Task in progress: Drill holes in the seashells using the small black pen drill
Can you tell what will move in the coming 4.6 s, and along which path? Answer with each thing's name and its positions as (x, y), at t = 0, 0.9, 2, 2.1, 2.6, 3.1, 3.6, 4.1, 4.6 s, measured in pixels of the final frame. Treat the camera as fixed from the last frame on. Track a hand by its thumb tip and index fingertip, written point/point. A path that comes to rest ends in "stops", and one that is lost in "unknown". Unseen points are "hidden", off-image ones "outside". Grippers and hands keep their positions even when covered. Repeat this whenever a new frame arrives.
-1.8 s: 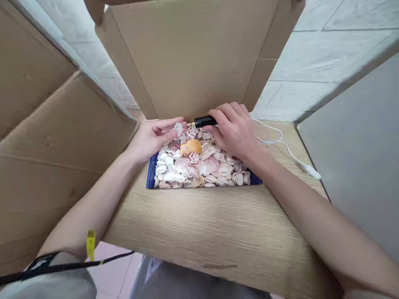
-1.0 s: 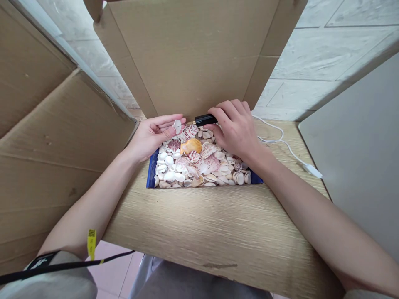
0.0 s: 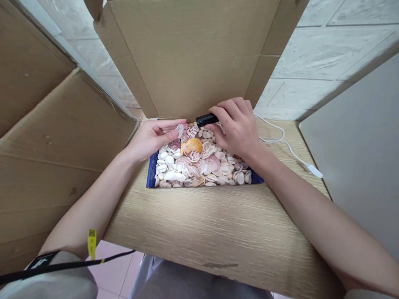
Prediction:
small black pen drill: (209, 119) (211, 121) (211, 127) (209, 126) (210, 125) (210, 126) (210, 123) (210, 121) (210, 128)
right hand: (204, 126)/(209, 113) (204, 126)/(211, 119) (200, 134)/(210, 123) (201, 134)/(211, 123) (200, 131)/(209, 119) (201, 133)/(211, 126) (203, 130)/(210, 121) (205, 128)/(207, 116) (201, 132)/(210, 128)

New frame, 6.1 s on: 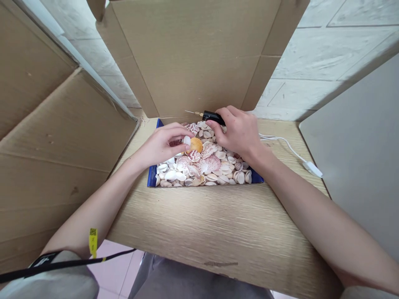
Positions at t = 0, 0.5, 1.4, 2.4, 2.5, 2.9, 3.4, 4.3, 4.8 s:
white and pink scallop shell: hidden hidden hidden hidden hidden (188, 125) (174, 117) (181, 126) (182, 134)
left hand: (192, 147)/(197, 139) (205, 157)/(204, 161) (205, 161)/(205, 167) (203, 161)/(215, 159) (202, 159)/(212, 159) (191, 130)/(188, 125) (177, 118)/(177, 119) (185, 127)/(189, 120) (187, 135)/(190, 130)
right hand: (208, 121)/(216, 117) (208, 120)/(216, 118) (208, 121)/(216, 119) (207, 122)/(214, 120) (207, 122)/(215, 120) (207, 122)/(215, 120) (206, 124)/(213, 121) (205, 127)/(212, 122) (208, 124)/(212, 106)

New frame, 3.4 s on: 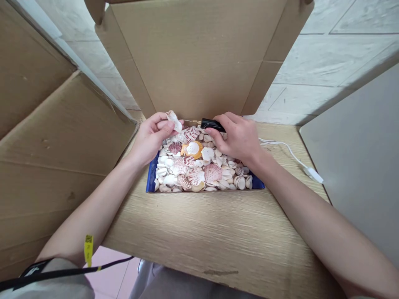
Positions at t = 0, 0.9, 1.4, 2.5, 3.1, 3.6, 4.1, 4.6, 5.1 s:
white and pink scallop shell: (175, 121) (181, 131) (183, 139) stops
left hand: (178, 123)/(177, 123) (185, 131)/(189, 124) (187, 140)/(191, 134) (188, 139)/(192, 131) (190, 140)/(192, 130) (188, 136)/(190, 128) (189, 143)/(191, 137) (190, 147)/(189, 136) (189, 146)/(185, 136)
right hand: (206, 128)/(214, 125) (205, 132)/(213, 126) (209, 129)/(212, 111) (208, 128)/(215, 118) (206, 131)/(219, 131) (208, 131)/(211, 121) (213, 126)/(211, 117) (208, 134)/(212, 125) (206, 137)/(213, 127)

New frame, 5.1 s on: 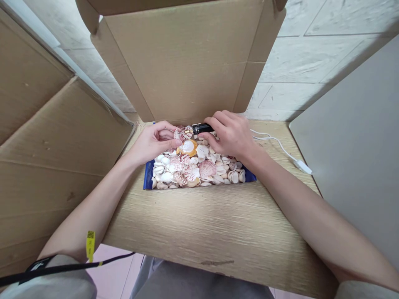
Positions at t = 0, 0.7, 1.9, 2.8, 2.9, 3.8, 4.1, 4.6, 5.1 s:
small black pen drill: (206, 128) (207, 127) (200, 135) (204, 134) (203, 133) (205, 126) (205, 128) (206, 125) (206, 125)
white and pink scallop shell: (178, 136) (178, 136) (181, 138) (179, 134) (178, 134) (173, 130) stops
left hand: (183, 144)/(179, 135) (183, 145)/(178, 133) (186, 147)/(181, 137) (185, 135)/(183, 130) (183, 134)/(183, 130) (175, 125)/(175, 123) (175, 127)/(176, 122) (177, 130)/(178, 121) (177, 131)/(178, 121)
right hand: (199, 135)/(206, 126) (198, 133)/(205, 125) (191, 143)/(198, 133) (194, 138)/(203, 129) (192, 139)/(203, 132) (196, 133)/(207, 126) (197, 134)/(205, 124) (198, 128)/(207, 124) (198, 130)/(206, 122)

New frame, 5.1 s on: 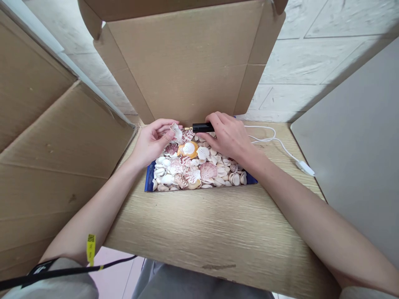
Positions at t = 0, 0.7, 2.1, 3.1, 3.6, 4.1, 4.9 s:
right hand: (198, 132)/(207, 124) (198, 133)/(202, 119) (203, 130)/(201, 121) (200, 131)/(211, 132) (197, 138)/(205, 123) (197, 134)/(208, 126) (200, 131)/(203, 122)

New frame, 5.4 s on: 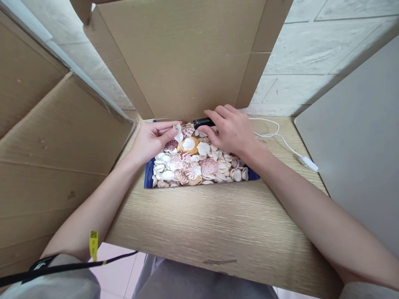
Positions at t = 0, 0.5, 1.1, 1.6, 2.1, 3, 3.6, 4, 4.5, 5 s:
small black pen drill: (206, 122) (205, 122) (206, 123) (205, 127) (201, 130) (205, 124) (205, 124) (204, 118) (207, 128) (205, 125)
left hand: (183, 130)/(183, 124) (182, 128)/(182, 122) (182, 131)/(182, 121) (183, 133)/(182, 125) (186, 140)/(185, 129) (181, 130)/(180, 120) (180, 130)/(181, 119) (182, 133)/(184, 123) stops
right hand: (199, 127)/(206, 116) (198, 130)/(207, 118) (198, 126)/(210, 123) (194, 138)/(211, 128) (194, 138)/(204, 127) (196, 131)/(208, 124) (197, 130)/(209, 124) (201, 125)/(203, 113) (199, 128)/(209, 128) (198, 131)/(208, 123)

